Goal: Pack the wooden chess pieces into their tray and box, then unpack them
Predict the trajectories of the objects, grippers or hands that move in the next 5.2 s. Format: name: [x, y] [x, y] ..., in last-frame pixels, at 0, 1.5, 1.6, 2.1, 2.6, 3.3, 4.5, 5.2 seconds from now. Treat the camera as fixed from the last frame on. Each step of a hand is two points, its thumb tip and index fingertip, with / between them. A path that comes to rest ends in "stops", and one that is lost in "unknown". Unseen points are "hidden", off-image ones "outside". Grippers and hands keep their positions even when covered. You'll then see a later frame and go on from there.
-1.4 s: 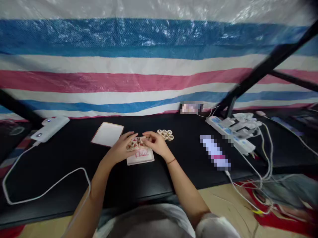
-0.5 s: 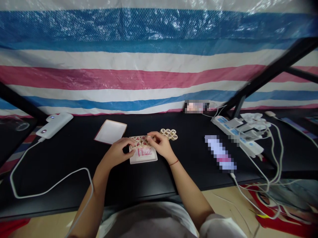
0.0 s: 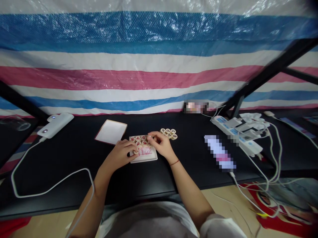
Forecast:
round wooden chess piece: [163, 130] hidden hidden [159, 127] [142, 139] [139, 150] [140, 149] hidden
left hand: [137, 154]/[136, 154] [130, 132]/[133, 128] [131, 130]/[134, 128] [133, 133]/[135, 129] [142, 141]/[145, 136] [141, 152]/[141, 153] [139, 140]/[142, 133] [143, 141]/[145, 137]
right hand: [148, 138]/[148, 136] [159, 128]/[162, 127] [159, 129]/[162, 129] [157, 128]/[157, 126] [144, 138]/[145, 133] [150, 134]/[151, 132] [152, 141]/[149, 139] [164, 129]/[164, 125]

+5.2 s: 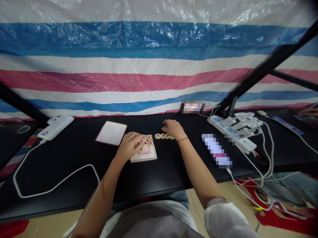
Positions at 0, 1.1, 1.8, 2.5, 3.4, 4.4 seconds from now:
round wooden chess piece: [164, 129] [150, 152] hidden hidden [146, 148] [146, 148]
round wooden chess piece: [172, 131] [172, 131] [172, 131] [172, 131] [172, 131] [151, 149]
left hand: [143, 140]/[145, 137] [151, 154]/[149, 154] [142, 142]/[145, 139] [142, 142]/[144, 139] [147, 152]/[148, 139] [151, 150]/[153, 148]
right hand: [163, 129]/[163, 125] [155, 134]/[155, 132] [152, 152]/[147, 148] [151, 153]/[148, 150] [167, 128]/[172, 127] [163, 134]/[163, 134]

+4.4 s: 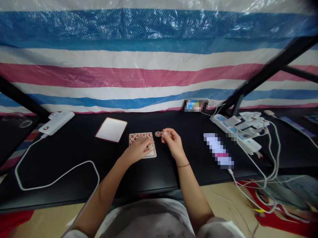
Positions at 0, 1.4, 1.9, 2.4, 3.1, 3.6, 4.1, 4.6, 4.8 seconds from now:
round wooden chess piece: [163, 134] [159, 145] [151, 147] [152, 145] stops
round wooden chess piece: [158, 134] [158, 134] [158, 134] [158, 134] [157, 134] [144, 137] [141, 150] [133, 153] [134, 153]
right hand: [164, 133]/[164, 132] [157, 149]/[158, 144] [151, 151]/[150, 149] [150, 157]/[150, 150] [154, 136]/[152, 133] [142, 140]/[143, 136] [139, 152]/[139, 148] [134, 157]/[132, 157] [143, 151]/[139, 151]

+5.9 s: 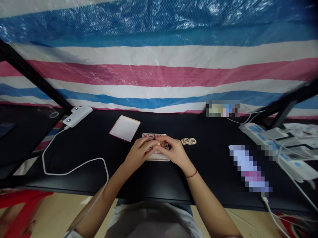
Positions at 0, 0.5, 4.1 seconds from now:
round wooden chess piece: [158, 143] [153, 155] [152, 156]
left hand: [156, 149]/[158, 142] [154, 157]/[155, 157] unknown
right hand: [155, 147]/[155, 141] [164, 141]/[164, 137] [185, 142]/[177, 134]

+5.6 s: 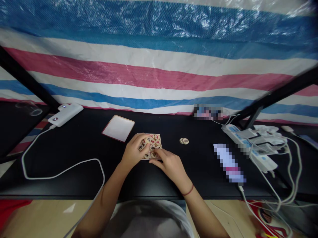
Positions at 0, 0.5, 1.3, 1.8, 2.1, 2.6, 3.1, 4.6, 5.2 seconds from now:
chess box lid: [118, 128] [118, 128] [118, 128] [118, 128] [118, 128] [118, 128] [118, 128] [146, 143] [146, 141]
round wooden chess piece: [185, 141] [185, 141] [173, 144] [165, 149] [161, 156] hidden hidden hidden hidden
round wooden chess piece: hidden hidden [171, 143] [154, 148] [151, 145] [157, 150] [159, 156] hidden hidden
left hand: [147, 142]/[149, 136] [154, 153]/[155, 152] [156, 151]/[157, 149] [154, 150]/[158, 141] [150, 146]/[155, 141] [157, 153]/[159, 152] [156, 157]/[158, 156] [132, 148]/[133, 151] [129, 127]/[128, 132]
right hand: [151, 160]/[153, 154] [167, 150]/[165, 146] [172, 145]/[172, 140] [163, 153]/[162, 147] [161, 160]/[160, 157] [164, 158]/[161, 158] [162, 160]/[163, 158] [158, 140]/[155, 134] [163, 129]/[163, 132]

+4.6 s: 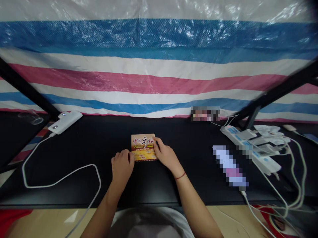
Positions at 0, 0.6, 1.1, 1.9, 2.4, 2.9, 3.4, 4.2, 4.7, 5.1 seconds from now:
chess box lid: [144, 147] [144, 146] [144, 146] [144, 146] [144, 146] [146, 146] [142, 143] [115, 144] [108, 148] [108, 140]
left hand: [130, 153]/[131, 156] [127, 132]/[126, 137] [130, 133]/[128, 138] [129, 132]/[127, 139] [125, 133]/[127, 128] [141, 138]/[143, 132] [140, 137]/[146, 131] [129, 151]/[129, 144] [120, 156]/[117, 141] [93, 144]/[96, 136]
right hand: [155, 144]/[153, 139] [161, 133]/[161, 136] [160, 133]/[162, 138] [160, 135]/[162, 140] [159, 136]/[162, 141] [156, 137]/[157, 145] [153, 138]/[151, 136] [159, 136]/[157, 137] stops

